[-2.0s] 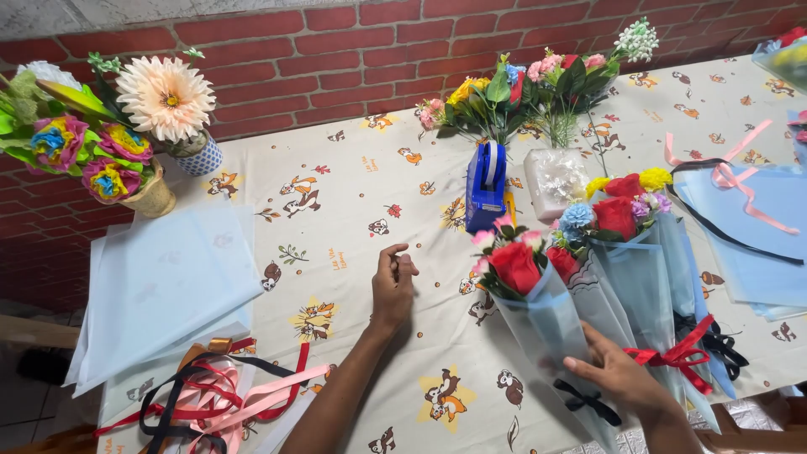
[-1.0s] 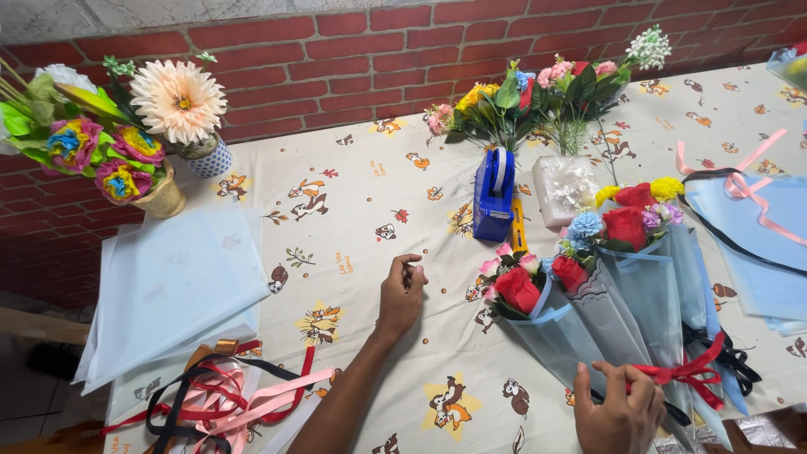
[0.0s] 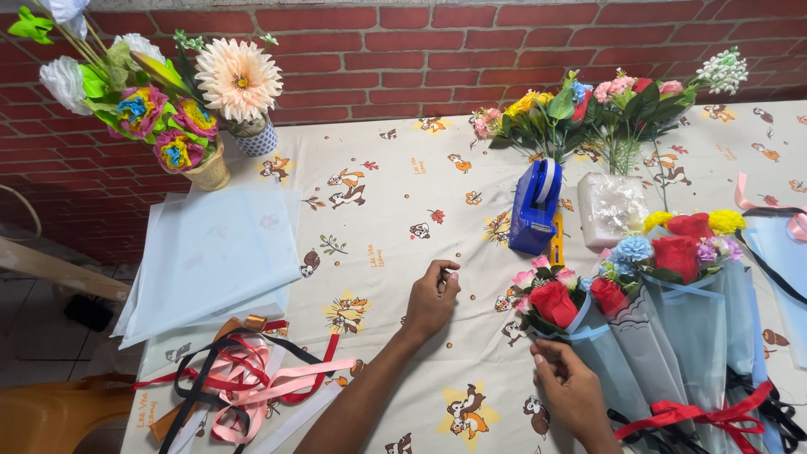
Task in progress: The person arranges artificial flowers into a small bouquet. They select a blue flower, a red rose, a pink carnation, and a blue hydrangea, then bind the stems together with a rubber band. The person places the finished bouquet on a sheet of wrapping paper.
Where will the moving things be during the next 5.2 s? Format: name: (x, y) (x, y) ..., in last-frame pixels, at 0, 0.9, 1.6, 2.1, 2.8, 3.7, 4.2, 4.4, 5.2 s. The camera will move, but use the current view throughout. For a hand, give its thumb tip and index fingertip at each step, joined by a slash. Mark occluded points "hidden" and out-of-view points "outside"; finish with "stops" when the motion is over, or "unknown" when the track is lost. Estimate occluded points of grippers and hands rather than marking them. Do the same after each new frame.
translucent wrapping paper sheet: (217, 257) (217, 257) (233, 242) (372, 210) (389, 213) (399, 218) (396, 224) stops
left hand: (453, 276)/(457, 271) (270, 262)/(270, 249) (279, 249)/(273, 244) (428, 247)/(415, 247) (388, 256)/(389, 241) (411, 276)/(385, 245) (363, 258)/(343, 236) (368, 257)/(339, 234) (349, 256)/(324, 235)
right hand: (538, 358)/(535, 346) (420, 249)/(415, 260) (422, 250)/(419, 249) (431, 245)/(447, 228) (437, 255)/(446, 228) (422, 255)/(426, 244) (420, 259)/(437, 239) (414, 259)/(435, 236) (411, 258)/(431, 232)

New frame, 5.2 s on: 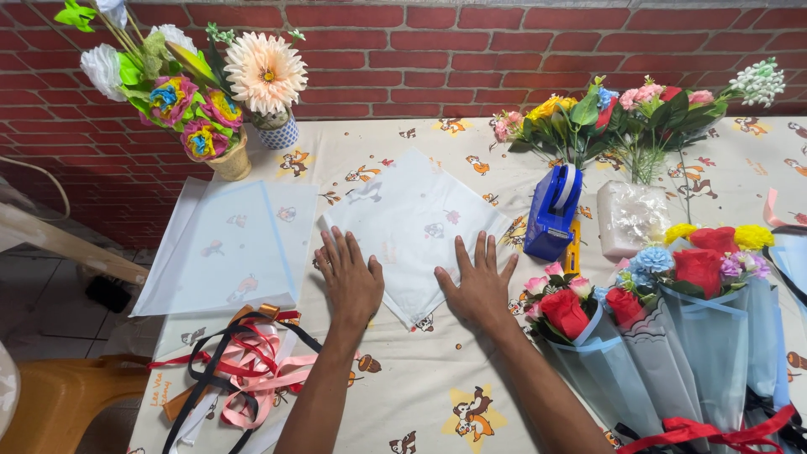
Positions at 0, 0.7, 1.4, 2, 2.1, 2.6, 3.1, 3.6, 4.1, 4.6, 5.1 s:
translucent wrapping paper sheet: (415, 231) (416, 229) (419, 229) (415, 214) (407, 216) stops
small blue flower with leafy stem: (591, 107) (591, 107) (591, 107) (591, 107) (589, 101) (589, 100) (578, 58) (483, 112) (442, 144) (432, 129) (411, 113)
left hand: (373, 259)/(349, 236) (374, 256)/(349, 229) (433, 243)/(432, 226) (466, 264)/(438, 224) (467, 265)/(436, 222) (466, 261)/(436, 221) (458, 255)/(442, 228) (440, 239)/(435, 234) (452, 191)/(461, 192) (451, 175)/(457, 185) (419, 171)/(437, 169)
right hand: (436, 265)/(458, 240) (435, 263)/(457, 238) (459, 253)/(469, 237) (548, 143)/(548, 145) (570, 146)/(568, 148) (566, 156)/(572, 159) (573, 113)/(572, 109) (469, 193)/(455, 193) (454, 224)/(448, 235) (443, 224)/(437, 238) (517, 128)/(515, 131)

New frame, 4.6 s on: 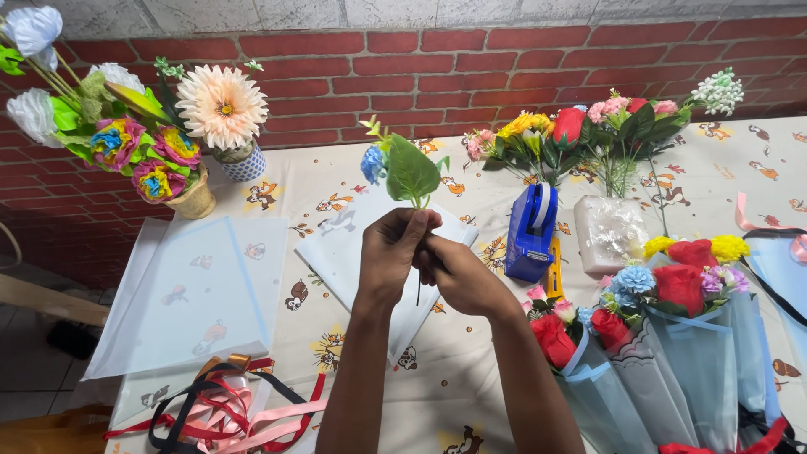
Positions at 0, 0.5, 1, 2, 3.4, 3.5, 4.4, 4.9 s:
small blue flower with leafy stem: (403, 169) (380, 155) (391, 144) (397, 154) (415, 162) (404, 159) (400, 168) (412, 167)
red rose stem: (569, 125) (569, 125) (569, 124) (622, 10) (476, 131) (498, 128) (437, 140) (454, 138)
left hand: (427, 210)/(435, 219) (394, 207)/(413, 202) (402, 201)/(423, 199) (401, 203)/(423, 205) (429, 216)/(425, 217) (424, 215)/(419, 217) (435, 226)/(431, 224) (441, 225)/(434, 223)
right hand: (423, 257)/(418, 272) (492, 154)/(490, 156) (559, 164)/(558, 164) (567, 79)/(584, 69) (442, 226)/(448, 217) (450, 220)/(453, 212) (439, 234)/(434, 221) (436, 229)/(446, 216)

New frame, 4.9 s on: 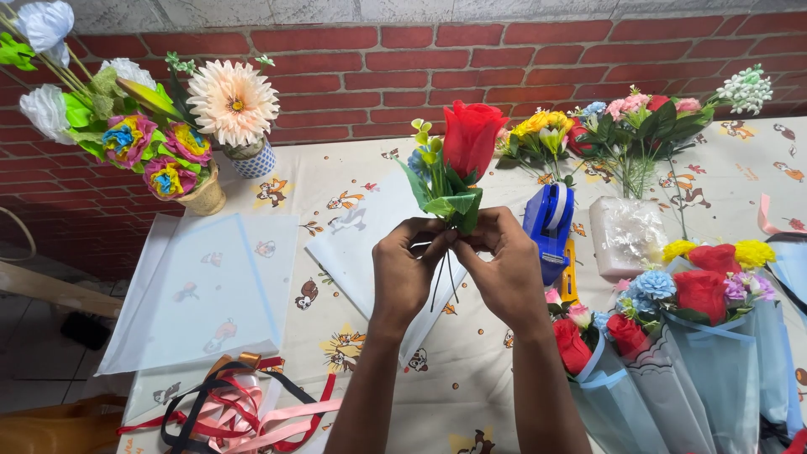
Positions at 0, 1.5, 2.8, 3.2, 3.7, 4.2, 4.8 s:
small blue flower with leafy stem: (426, 174) (392, 185) (401, 180) (401, 175) (377, 168) (385, 164) (385, 175)
red rose stem: (470, 141) (416, 148) (446, 147) (440, 143) (421, 153) (430, 152) (428, 165)
left hand: (455, 233)/(447, 230) (428, 221)/(436, 217) (444, 235)/(441, 236) (442, 229)/(439, 230) (419, 218)/(418, 217) (434, 226)/(422, 213) (428, 232)/(432, 234)
right hand: (449, 238)/(460, 223) (429, 267)/(426, 269) (436, 276)/(427, 271) (439, 273)/(428, 270) (426, 280)/(419, 276) (431, 278)/(426, 277) (432, 283)/(430, 285)

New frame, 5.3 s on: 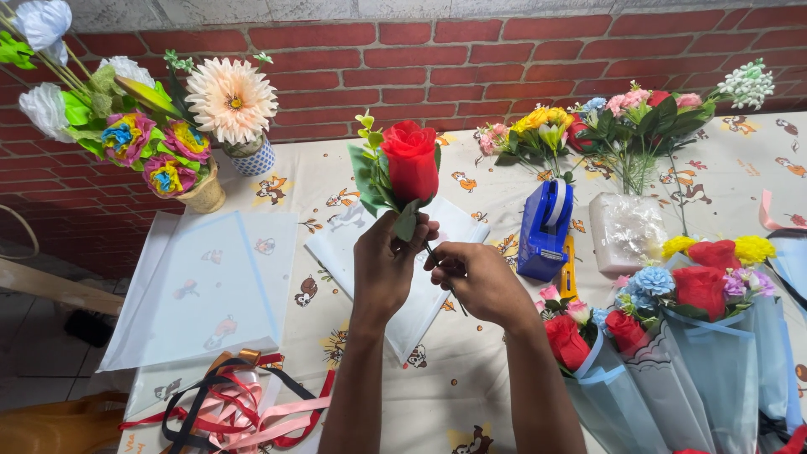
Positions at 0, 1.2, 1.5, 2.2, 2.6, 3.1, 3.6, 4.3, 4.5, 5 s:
small blue flower with leafy stem: (375, 169) (385, 148) (376, 148) (359, 153) (380, 157) (381, 164) (352, 164) (362, 162) (380, 157) (361, 164)
red rose stem: (411, 163) (430, 147) (420, 146) (402, 149) (433, 159) (439, 165) (402, 150) (424, 159) (437, 166) (404, 162)
pink carnation stem: (492, 139) (492, 139) (484, 122) (462, 43) (439, 105) (420, 108) (377, 98) (394, 106) (421, 112) (410, 107)
left hand: (423, 223)/(426, 223) (423, 210)/(429, 205) (417, 206)/(423, 203) (406, 208)/(410, 207) (421, 224)/(425, 215) (427, 228)/(434, 218) (416, 220)/(418, 210) (417, 218)/(420, 207) (419, 221)/(420, 211) (407, 220)/(410, 211)
right hand: (433, 275)/(428, 272) (520, 174)/(524, 168) (523, 166)/(522, 166) (453, 156)/(464, 136) (434, 225)/(439, 206) (430, 227)/(434, 211) (425, 237)/(416, 209) (422, 236)/(420, 225) (420, 236)/(422, 228) (410, 246)/(414, 229)

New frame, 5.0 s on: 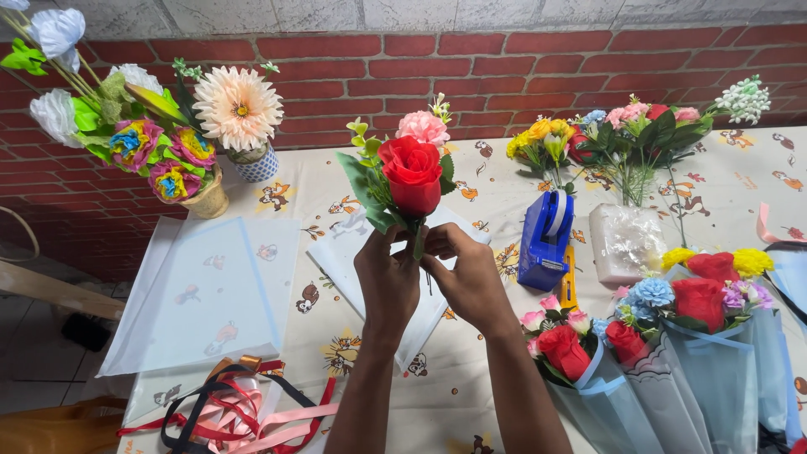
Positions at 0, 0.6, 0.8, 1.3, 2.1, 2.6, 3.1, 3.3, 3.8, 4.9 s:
small blue flower with leafy stem: (369, 177) (383, 174) (380, 179) (366, 219) (357, 241) (342, 241) (340, 235) (354, 238) (376, 246) (339, 238)
red rose stem: (411, 175) (431, 171) (428, 174) (418, 174) (388, 173) (359, 167) (365, 161) (380, 164) (406, 172) (393, 178)
pink carnation stem: (422, 129) (442, 130) (436, 130) (364, 167) (336, 193) (310, 200) (310, 187) (324, 190) (349, 192) (337, 181)
light blue hydrangea stem: (594, 117) (594, 117) (594, 117) (594, 117) (594, 117) (594, 117) (594, 117) (594, 117) (601, 115) (474, 77)
left hand: (413, 231)/(416, 223) (430, 233)/(429, 230) (430, 243)/(429, 243) (438, 254)/(431, 242) (426, 237)/(427, 234) (408, 224)/(416, 229) (407, 223)/(413, 224) (414, 231)/(417, 229) (431, 235)/(432, 234) (428, 247)/(437, 254)
right hand: (416, 257)/(419, 241) (421, 265)/(416, 260) (424, 270)/(419, 268) (426, 280)/(417, 278) (420, 261)/(412, 262) (437, 261)/(414, 264) (521, 140)/(522, 155) (578, 145)/(577, 152) (615, 181)/(623, 182) (485, 207)/(483, 174)

